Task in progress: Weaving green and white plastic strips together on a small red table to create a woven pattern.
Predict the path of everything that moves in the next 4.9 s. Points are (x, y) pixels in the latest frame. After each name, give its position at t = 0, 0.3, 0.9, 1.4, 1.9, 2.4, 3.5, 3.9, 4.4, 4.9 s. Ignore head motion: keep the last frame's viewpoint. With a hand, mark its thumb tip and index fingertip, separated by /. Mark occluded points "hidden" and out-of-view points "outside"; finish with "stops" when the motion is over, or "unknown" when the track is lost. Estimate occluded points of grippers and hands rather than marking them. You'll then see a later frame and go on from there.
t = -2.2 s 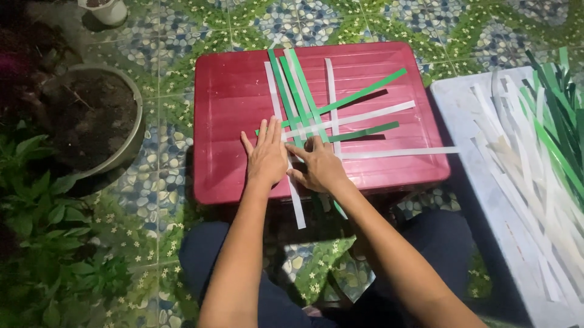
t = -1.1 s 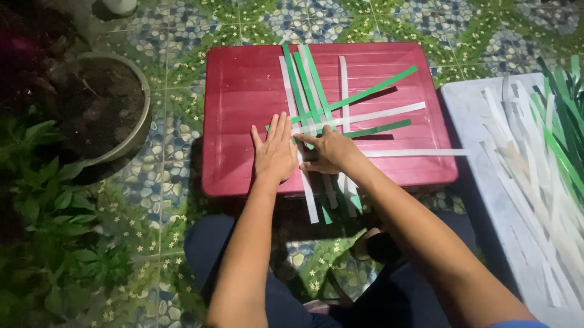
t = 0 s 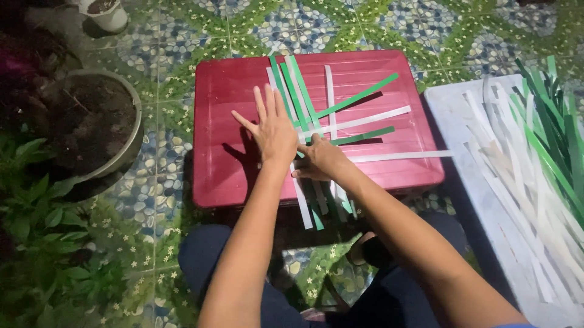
white plastic strip: (334, 134) (334, 134) (334, 134) (334, 134) (334, 134) (334, 134) (334, 134) (334, 134) (342, 123) (345, 122)
left hand: (283, 120)/(276, 91) (283, 136)/(275, 108) (284, 134)/(282, 112) stops
right hand: (298, 177)/(294, 147) (298, 176)/(297, 142) (306, 173)/(298, 147) (302, 175)/(297, 150) (313, 165)/(302, 141) (311, 164)/(301, 141) (320, 162)/(313, 135) (323, 162)/(316, 140) (328, 158)/(323, 134) (345, 155)/(338, 131)

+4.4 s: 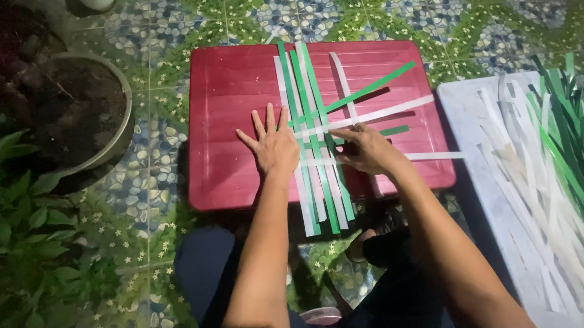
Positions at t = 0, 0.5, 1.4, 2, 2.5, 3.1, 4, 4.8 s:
white plastic strip: (355, 125) (357, 123) (359, 125) (349, 125) (349, 125) (331, 123) stops
right hand: (335, 159)/(329, 132) (352, 156)/(346, 130) (354, 154)/(354, 137) (345, 154)/(346, 141) (339, 153)/(331, 142) (332, 158)/(331, 138) (323, 150)/(320, 144) (327, 150)/(321, 147)

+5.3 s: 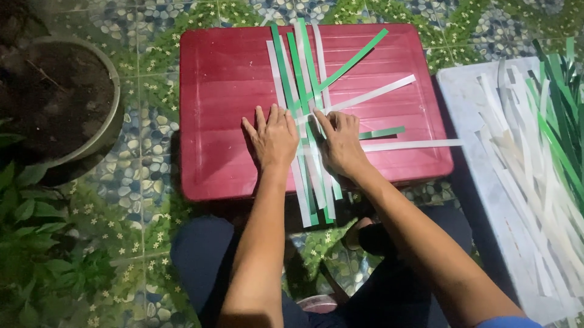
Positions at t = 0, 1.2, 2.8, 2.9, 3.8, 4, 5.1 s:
woven green and white plastic strips: (308, 125) (307, 127) hidden hidden (342, 64) (406, 98) (358, 105)
white plastic strip: (328, 108) (319, 109) hidden hidden outside stops
green plastic strip: (325, 85) (325, 85) (325, 85) (325, 85) (398, 61) (423, 54) (379, 74)
white plastic strip: (288, 134) (288, 135) hidden hidden hidden (306, 126) (306, 126)
right hand: (327, 142)/(316, 114) (317, 139)/(309, 126) unknown

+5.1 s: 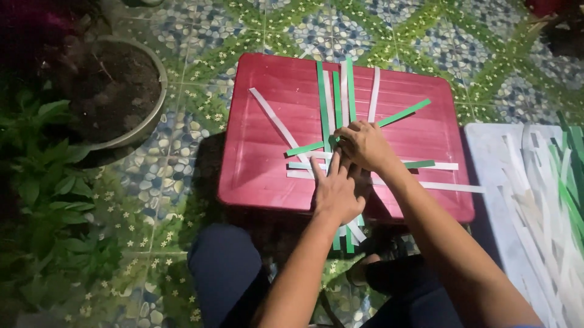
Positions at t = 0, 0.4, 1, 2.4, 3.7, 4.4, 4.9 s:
woven green and white plastic strips: (340, 157) (328, 164) stops
white plastic strip: (370, 137) (370, 137) (353, 151) (346, 149) (345, 154) stops
green plastic strip: (360, 132) (351, 146) (347, 151) (348, 151) (350, 152) stops
white plastic strip: (305, 162) (305, 162) (305, 162) (305, 162) (305, 162) (286, 168) (287, 168)
left hand: (361, 197)/(352, 182) (354, 196)/(344, 180) (357, 194)/(348, 167) (359, 196)/(346, 165) (363, 198)/(348, 165) (363, 200)/(346, 171) (353, 203)/(339, 180)
right hand: (342, 146)/(338, 136) (335, 149)/(328, 139) (354, 153)/(348, 147) (355, 194)/(343, 139) (370, 195)/(358, 153) (279, 157)/(274, 134) (272, 157)/(268, 140)

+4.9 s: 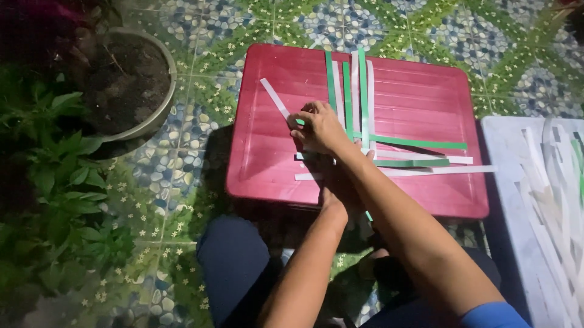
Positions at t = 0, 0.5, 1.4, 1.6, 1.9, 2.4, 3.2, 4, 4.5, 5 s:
white plastic strip: (310, 149) (310, 150) (321, 146) (320, 147) (325, 151) stops
left hand: (374, 190)/(362, 164) (353, 193)/(347, 174) (384, 186)/(371, 151) (383, 186)/(370, 152) (378, 188)/(370, 153) (356, 203)/(361, 160) (359, 195)/(355, 193) (359, 194)/(354, 184) (383, 188)/(371, 154) (384, 189)/(361, 146)
right hand: (297, 137)/(294, 118) (293, 136)/(287, 114) (332, 152)/(311, 113) (327, 157)/(312, 114) (331, 159)/(315, 112) (330, 169)/(321, 117) (339, 144)/(336, 126) (342, 154)/(339, 139) (376, 156)/(368, 139) (376, 155)/(367, 142)

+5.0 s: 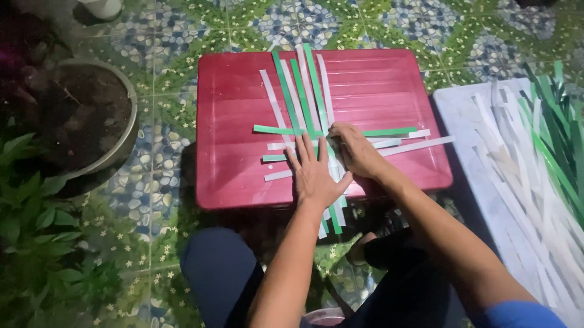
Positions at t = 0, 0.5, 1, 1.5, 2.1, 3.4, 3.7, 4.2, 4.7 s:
left hand: (350, 176)/(323, 138) (352, 174)/(325, 135) (351, 174)/(324, 137) (354, 172)/(320, 136) (354, 167)/(318, 134) (345, 170)/(317, 134) (346, 170)/(319, 135) (348, 170)/(318, 136) (328, 177)/(313, 142)
right hand: (340, 144)/(329, 134) (336, 144)/(335, 139) (336, 143)/(336, 137) (336, 139)/(336, 137) (337, 139)/(335, 137) (333, 171)/(322, 134) (331, 166)/(323, 136) (334, 167)/(326, 142) (329, 168)/(323, 133)

